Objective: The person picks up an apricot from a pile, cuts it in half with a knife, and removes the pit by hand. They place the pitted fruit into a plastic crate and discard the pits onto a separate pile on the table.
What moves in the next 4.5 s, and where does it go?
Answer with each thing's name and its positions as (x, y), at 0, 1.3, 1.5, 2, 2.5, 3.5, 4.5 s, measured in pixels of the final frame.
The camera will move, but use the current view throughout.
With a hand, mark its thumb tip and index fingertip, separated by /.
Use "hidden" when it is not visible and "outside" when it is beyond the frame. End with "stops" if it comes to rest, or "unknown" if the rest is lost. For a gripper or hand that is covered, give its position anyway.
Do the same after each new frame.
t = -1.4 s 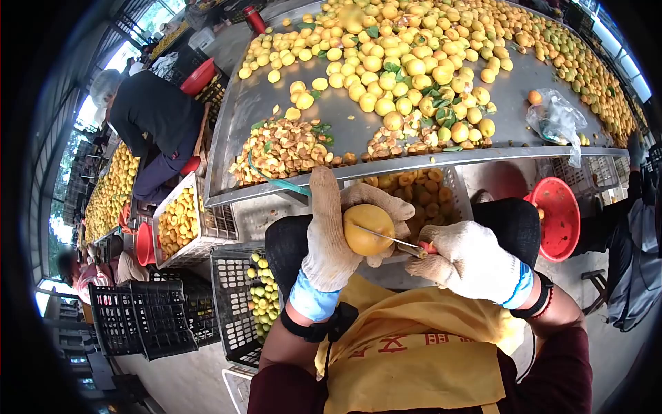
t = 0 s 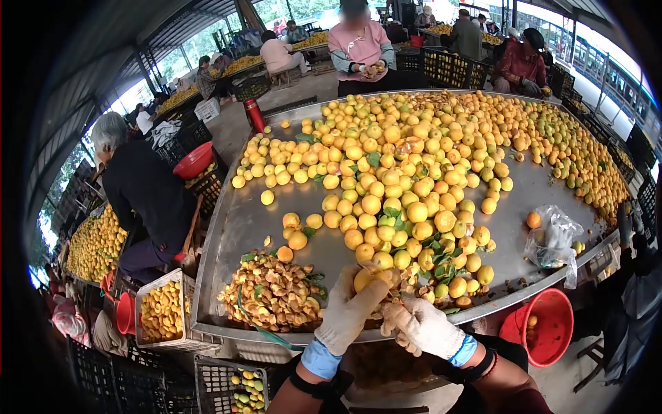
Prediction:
orange-yellow apricot: (372, 280) (375, 291) (377, 290) (381, 288) (376, 286) (375, 296) (377, 291)
left hand: (375, 281)/(376, 262) (373, 289)/(385, 276) (373, 289)/(386, 279) (365, 279)/(386, 276) (373, 285)/(378, 274) (367, 290)/(378, 288) (362, 277)/(385, 275)
right hand: (388, 309)/(388, 327) (388, 322)/(392, 328) (387, 321)/(393, 318) (393, 318)/(397, 323) (397, 315)/(402, 322) (384, 321)/(385, 311) (386, 315)/(393, 306)

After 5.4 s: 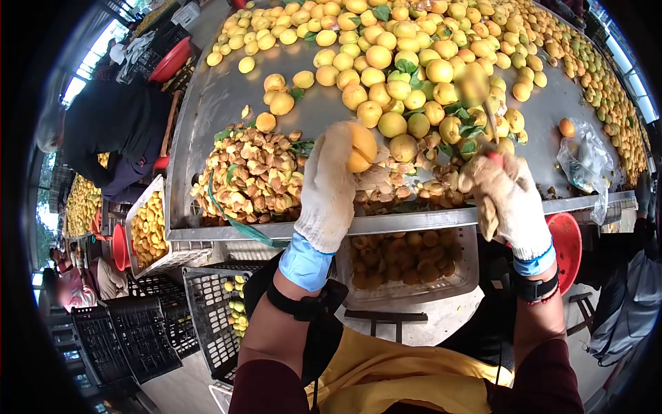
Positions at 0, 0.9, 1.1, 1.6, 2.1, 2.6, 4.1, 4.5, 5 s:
red-handled curved knife: (493, 148) (465, 162) (440, 217) (499, 158) (559, 126) (529, 106) (504, 129) (488, 163) (477, 153)
orange-yellow apricot: (357, 147) (368, 178) (357, 173) (371, 174) (435, 204) (430, 214) hidden hidden hidden
yellow apricot: (369, 114) (369, 114) (369, 114) (369, 114) (369, 114) (369, 114) (368, 100) (446, 170) (411, 161)
apricot half: hidden (445, 197) (430, 244) (408, 255) hidden hidden hidden hidden hidden
left hand: (349, 138)/(369, 131) (355, 152)/(397, 148) (339, 148)/(381, 143) (338, 134)/(397, 141) (440, 174)/(449, 169) (442, 208)/(442, 181) (382, 103)/(358, 86) (424, 153)/(447, 125) (377, 135)/(430, 118)
right hand: (466, 175)/(456, 180) (450, 190)/(444, 190) (437, 242)/(441, 240) (484, 175)/(461, 164) (540, 108)/(503, 119) (509, 104)/(491, 128) (502, 138)/(483, 157) (488, 180)/(463, 213) (479, 169)/(448, 190)

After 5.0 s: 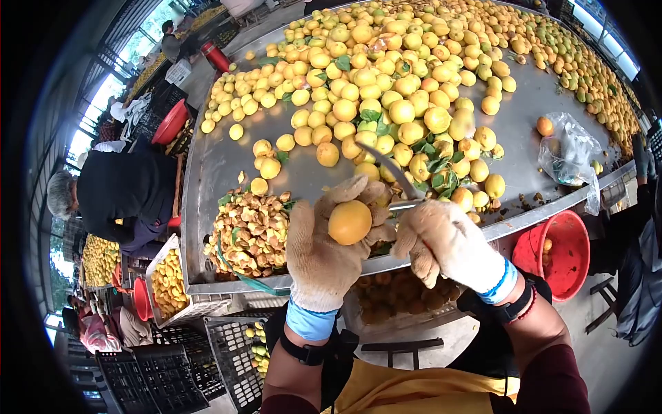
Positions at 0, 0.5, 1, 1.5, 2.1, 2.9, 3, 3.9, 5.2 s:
red-handled curved knife: (416, 199) (371, 240) (381, 248) (365, 271) (366, 283) (369, 290) (367, 290) (358, 256) (364, 247)
yellow apricot: (350, 223) (338, 256) (328, 247) (313, 250) (310, 260) (288, 271) (290, 271) (317, 226) (332, 226)
left hand: (317, 208)/(364, 181) (295, 221)/(340, 218) (277, 222)/(334, 214) (254, 226)/(326, 207) (236, 243)/(339, 224) (234, 293)/(304, 210) (250, 288)/(302, 211) (295, 217)/(319, 187) (327, 219)/(340, 202)
right hand: (417, 213)/(396, 236) (377, 257)/(363, 269) (382, 258)/(371, 272) (362, 286)/(364, 298) (356, 304)/(378, 292) (355, 312)/(386, 294) (353, 310)/(383, 294) (354, 277)/(388, 261) (358, 266)/(367, 279)

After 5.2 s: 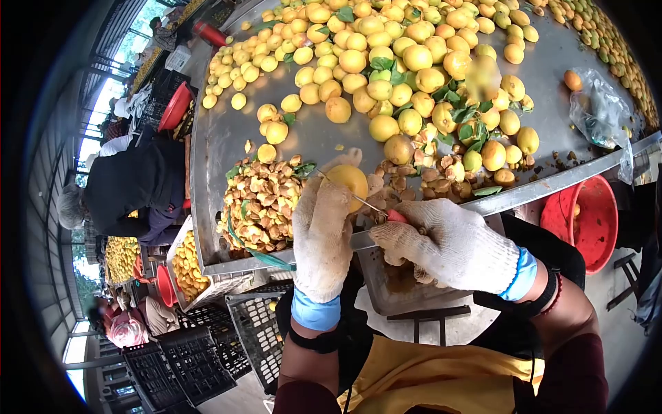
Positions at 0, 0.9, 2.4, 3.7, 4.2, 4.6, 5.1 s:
red-handled curved knife: (385, 213) (378, 216) (384, 207) (532, 88) (495, 110) (450, 133) (448, 95)
yellow apricot: (344, 188) (342, 195) (358, 192) (394, 226) (414, 227) (418, 225) (412, 207)
left hand: (335, 180)/(353, 159) (298, 177)/(366, 158) (362, 186)/(359, 160) (369, 188)/(413, 188) (401, 188)/(412, 168) (381, 175)/(404, 162) (391, 162)/(407, 168)
right hand: (378, 238)/(391, 251) (374, 233)/(386, 252) (380, 222)/(388, 184) (522, 82)/(459, 84) (486, 94)/(456, 99) (418, 124)/(400, 107) (420, 91)/(398, 124)

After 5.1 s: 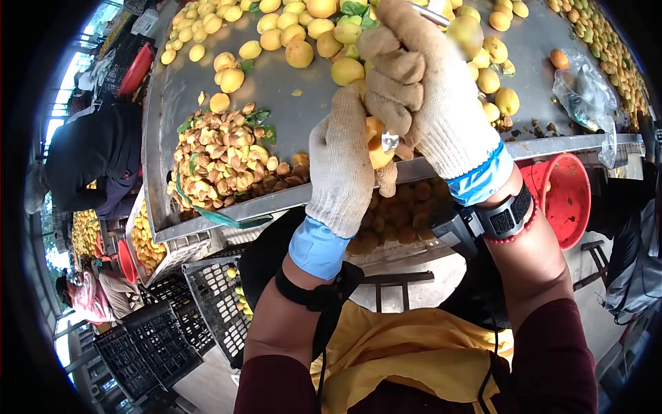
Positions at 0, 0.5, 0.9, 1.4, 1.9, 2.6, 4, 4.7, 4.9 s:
red-handled curved knife: (429, 17) (381, 117) (419, 98) (497, 40) (399, 111) (374, 149) (429, 103) (355, 181) (356, 192)
yellow apricot: (378, 143) (305, 159) (394, 217) (394, 217) hidden hidden hidden hidden hidden
greenish-yellow apricot: (348, 71) (348, 71) (348, 71) (345, 63) (340, 120) (301, 157) (313, 107) (280, 143) (267, 155)
left hand: (354, 90)/(372, 105) (283, 117)/(329, 121) (379, 220)/(378, 210) (361, 67)/(331, 58) (290, 94)/(355, 82) (253, 118)/(309, 95) (236, 82)/(323, 65) (203, 119)/(313, 85) (182, 132)/(305, 99)
right hand: (396, 10)/(366, 44) (390, 137)/(394, 111) (406, 127)/(421, 126) (496, 42)/(462, 62) (408, 142)/(386, 155) (364, 185)/(350, 162) (431, 146)/(395, 149) (351, 221)/(348, 217) (338, 233)/(345, 227)

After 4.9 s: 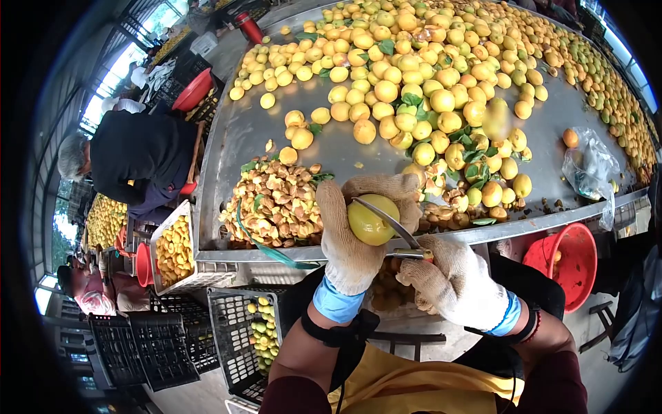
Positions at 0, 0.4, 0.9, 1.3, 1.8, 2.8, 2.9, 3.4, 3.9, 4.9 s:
red-handled curved knife: (418, 249) (407, 260) (404, 246) (432, 219) (422, 213) (408, 209) (400, 216) (390, 216) (403, 222) (429, 176)
greenish-yellow apricot: (373, 218) (368, 231) (375, 211) (380, 184) (371, 184) (390, 186) (386, 190) (376, 193) (388, 199) (407, 210)
left hand: (319, 189)/(395, 187) (322, 199)/(387, 202) (337, 189)/(395, 171) (398, 195)/(386, 162) (386, 194)/(377, 173) (370, 177)/(387, 168) (373, 176)/(389, 168) (356, 180)/(383, 177) (366, 187)/(397, 176) (417, 216)/(410, 177)
right hand: (407, 272)/(405, 271) (385, 278)/(409, 270) (390, 264)/(400, 252) (419, 230)/(414, 240) (412, 223)/(411, 235) (404, 227)/(415, 198) (403, 232)/(416, 207) (404, 229)/(412, 216) (397, 239)/(409, 235) (417, 204)/(416, 212)

